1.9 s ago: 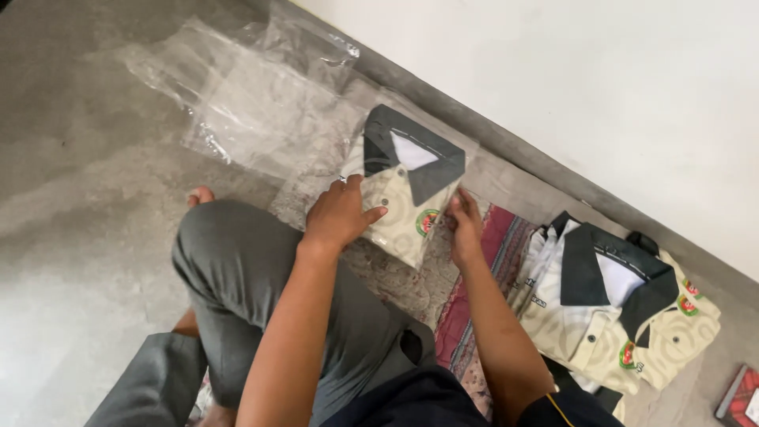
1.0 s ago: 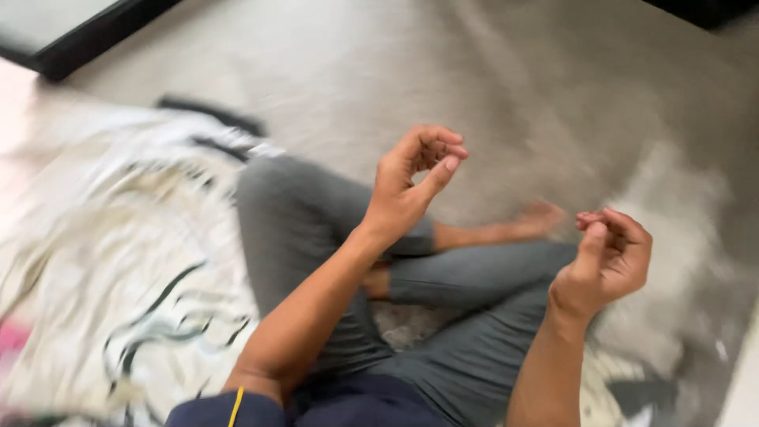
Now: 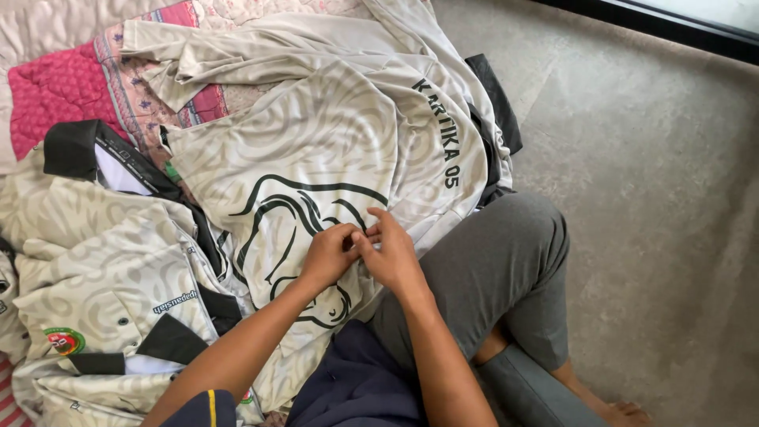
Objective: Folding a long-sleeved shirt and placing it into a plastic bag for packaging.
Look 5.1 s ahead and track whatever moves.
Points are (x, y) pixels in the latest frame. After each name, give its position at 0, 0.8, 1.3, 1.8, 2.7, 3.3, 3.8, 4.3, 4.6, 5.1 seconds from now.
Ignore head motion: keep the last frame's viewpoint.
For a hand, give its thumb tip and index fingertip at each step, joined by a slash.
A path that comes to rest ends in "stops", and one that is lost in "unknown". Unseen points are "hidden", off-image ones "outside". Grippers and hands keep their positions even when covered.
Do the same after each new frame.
cream long-sleeved shirt with black print: (332, 184) (320, 197) (335, 183) (313, 175) (483, 147) (714, 302) (677, 308) (671, 291) (650, 282) (638, 272)
left hand: (366, 248)/(362, 240) (359, 299)/(337, 268) (307, 226)/(319, 217) (188, 233)/(188, 224) (380, 210)/(401, 197) (645, 237)/(639, 240) (611, 270)/(607, 237) (636, 259)/(675, 236) (621, 258)/(650, 239) (616, 261)/(646, 236)
right hand: (353, 235)/(368, 209) (350, 259)/(365, 213) (347, 274)/(371, 210) (424, 229)/(437, 164) (743, 199)/outside outside (727, 424)/(751, 413) outside (703, 356)/(706, 340) (717, 319)/(665, 310)

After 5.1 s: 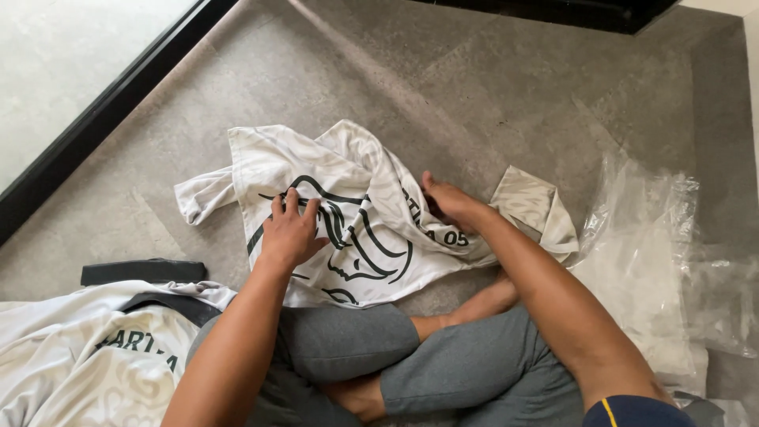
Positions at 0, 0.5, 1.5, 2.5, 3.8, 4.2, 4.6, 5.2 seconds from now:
cream long-sleeved shirt with black print: (356, 216) (366, 216) (393, 211) (396, 150) (398, 165) (397, 159) (399, 178) (396, 169)
left hand: (327, 243)/(315, 204) (329, 247)/(308, 202) (301, 162)/(296, 150) (295, 226)/(289, 181) (249, 229)/(246, 219) (246, 224)/(245, 217) (247, 226)/(239, 219) (234, 212)/(238, 206)
right hand: (424, 170)/(415, 193) (460, 155)/(472, 141) (470, 115)/(478, 89) (483, 226)/(498, 171) (524, 222)/(520, 216) (538, 210)/(534, 202) (520, 244)/(526, 228) (541, 216)/(540, 201)

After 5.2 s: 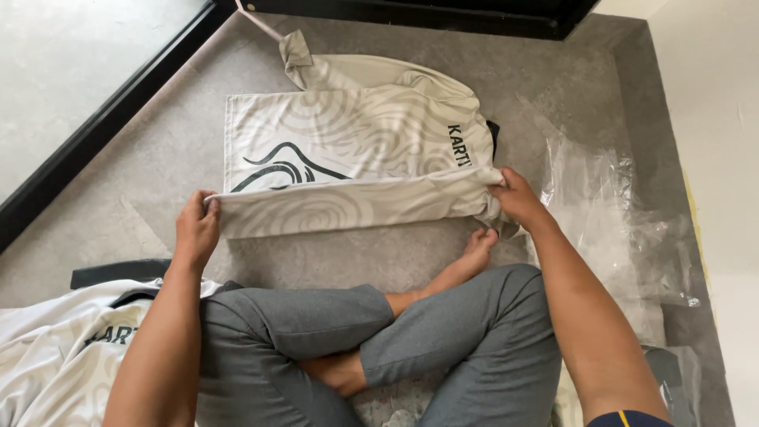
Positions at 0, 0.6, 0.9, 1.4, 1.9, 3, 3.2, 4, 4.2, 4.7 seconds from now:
left hand: (213, 200)/(217, 196) (226, 218)/(226, 216) (234, 224)/(236, 219) (243, 224)/(241, 218) (237, 221)/(236, 217) (244, 224)/(233, 216) (245, 229)/(232, 217) (225, 212)/(222, 191) (245, 221)/(220, 198) (230, 235)/(215, 207)
right hand: (489, 188)/(488, 176) (489, 179)/(488, 184) (481, 197)/(481, 192) (459, 191)/(468, 186) (494, 166)/(516, 164) (485, 195)/(500, 181) (481, 211)/(496, 190) (487, 151)/(502, 108) (476, 166)/(482, 134) (487, 214)/(490, 204)

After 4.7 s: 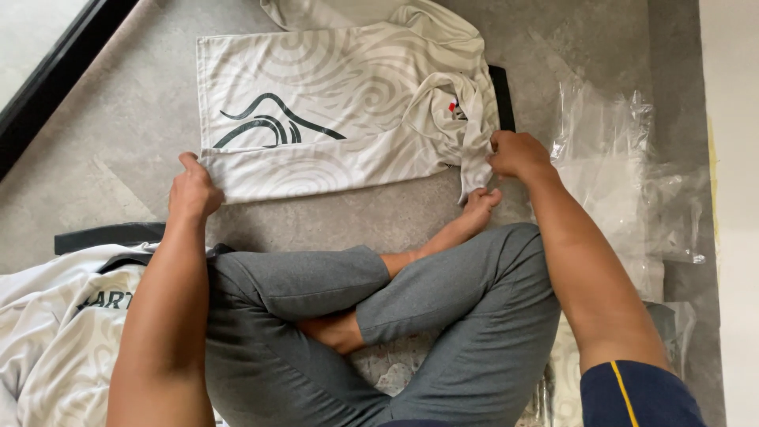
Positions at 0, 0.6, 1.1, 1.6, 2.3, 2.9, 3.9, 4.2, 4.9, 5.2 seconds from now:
cream long-sleeved shirt with black print: (344, 109) (346, 110) (359, 120) (358, 118) (350, 109) (353, 102) (358, 112) stops
left hand: (211, 192)/(192, 163) (222, 188)/(194, 162) (233, 191)/(206, 166) (233, 182)/(206, 154) (226, 139)/(215, 134) (230, 152)/(196, 132) (211, 185)/(201, 166) (224, 193)/(207, 164) (223, 196)/(206, 180) (220, 187)/(199, 178)
right hand: (488, 165)/(492, 155) (482, 165)/(490, 132) (503, 172)/(507, 147) (506, 165)/(513, 135) (499, 130)/(501, 128) (518, 150)/(513, 146) (515, 174)/(515, 158) (511, 173)/(511, 165) (519, 160)/(523, 165) (511, 144)/(517, 133)

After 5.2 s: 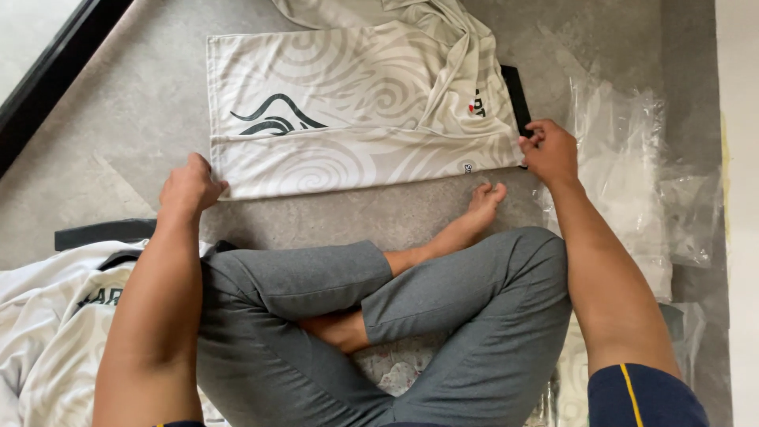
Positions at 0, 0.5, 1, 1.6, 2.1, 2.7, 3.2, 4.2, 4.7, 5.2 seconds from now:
left hand: (223, 183)/(202, 174) (219, 154)/(209, 133) (216, 134)/(208, 132) (215, 132)/(201, 117) (263, 179)/(255, 178) (226, 194)/(190, 185) (222, 192)/(215, 197) (221, 197)/(216, 204) (220, 203)/(212, 218) (224, 192)/(217, 209)
right hand: (520, 141)/(527, 130) (504, 132)/(514, 111) (506, 123)/(505, 120) (503, 126)/(503, 113) (501, 154)/(499, 153) (508, 161)/(506, 159) (521, 166)/(526, 155) (518, 163)/(524, 169) (521, 166)/(528, 170) (511, 162)/(526, 160)

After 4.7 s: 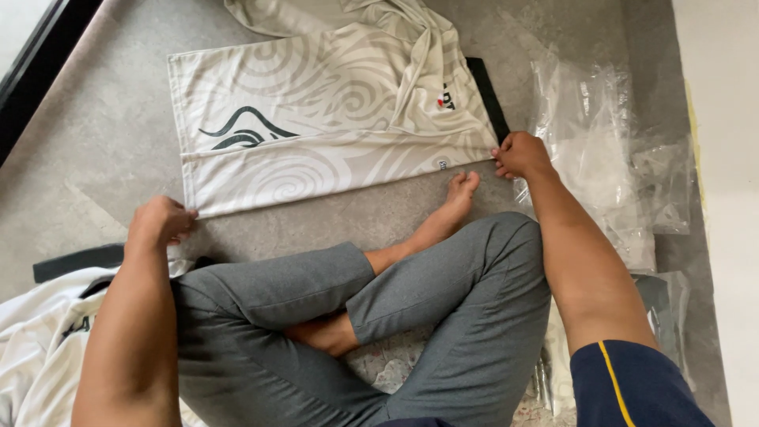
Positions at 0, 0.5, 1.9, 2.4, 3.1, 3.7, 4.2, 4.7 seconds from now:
cream long-sleeved shirt with black print: (328, 119) (331, 114) (355, 104) (354, 99) (336, 110) (339, 112) (338, 114) (334, 116)
left hand: (195, 217)/(188, 233) (199, 205)/(193, 223) (433, 97)/(429, 84) (351, 63)/(341, 59) (237, 194)/(236, 157) (238, 183)/(236, 167) (238, 205)/(225, 194) (235, 219)/(227, 202)
right hand: (492, 152)/(499, 155) (482, 149)/(496, 145) (464, 136)/(455, 122) (468, 133)/(469, 100) (467, 132)/(462, 123) (468, 137)/(461, 122) (472, 130)/(475, 120) (464, 128)/(458, 112)

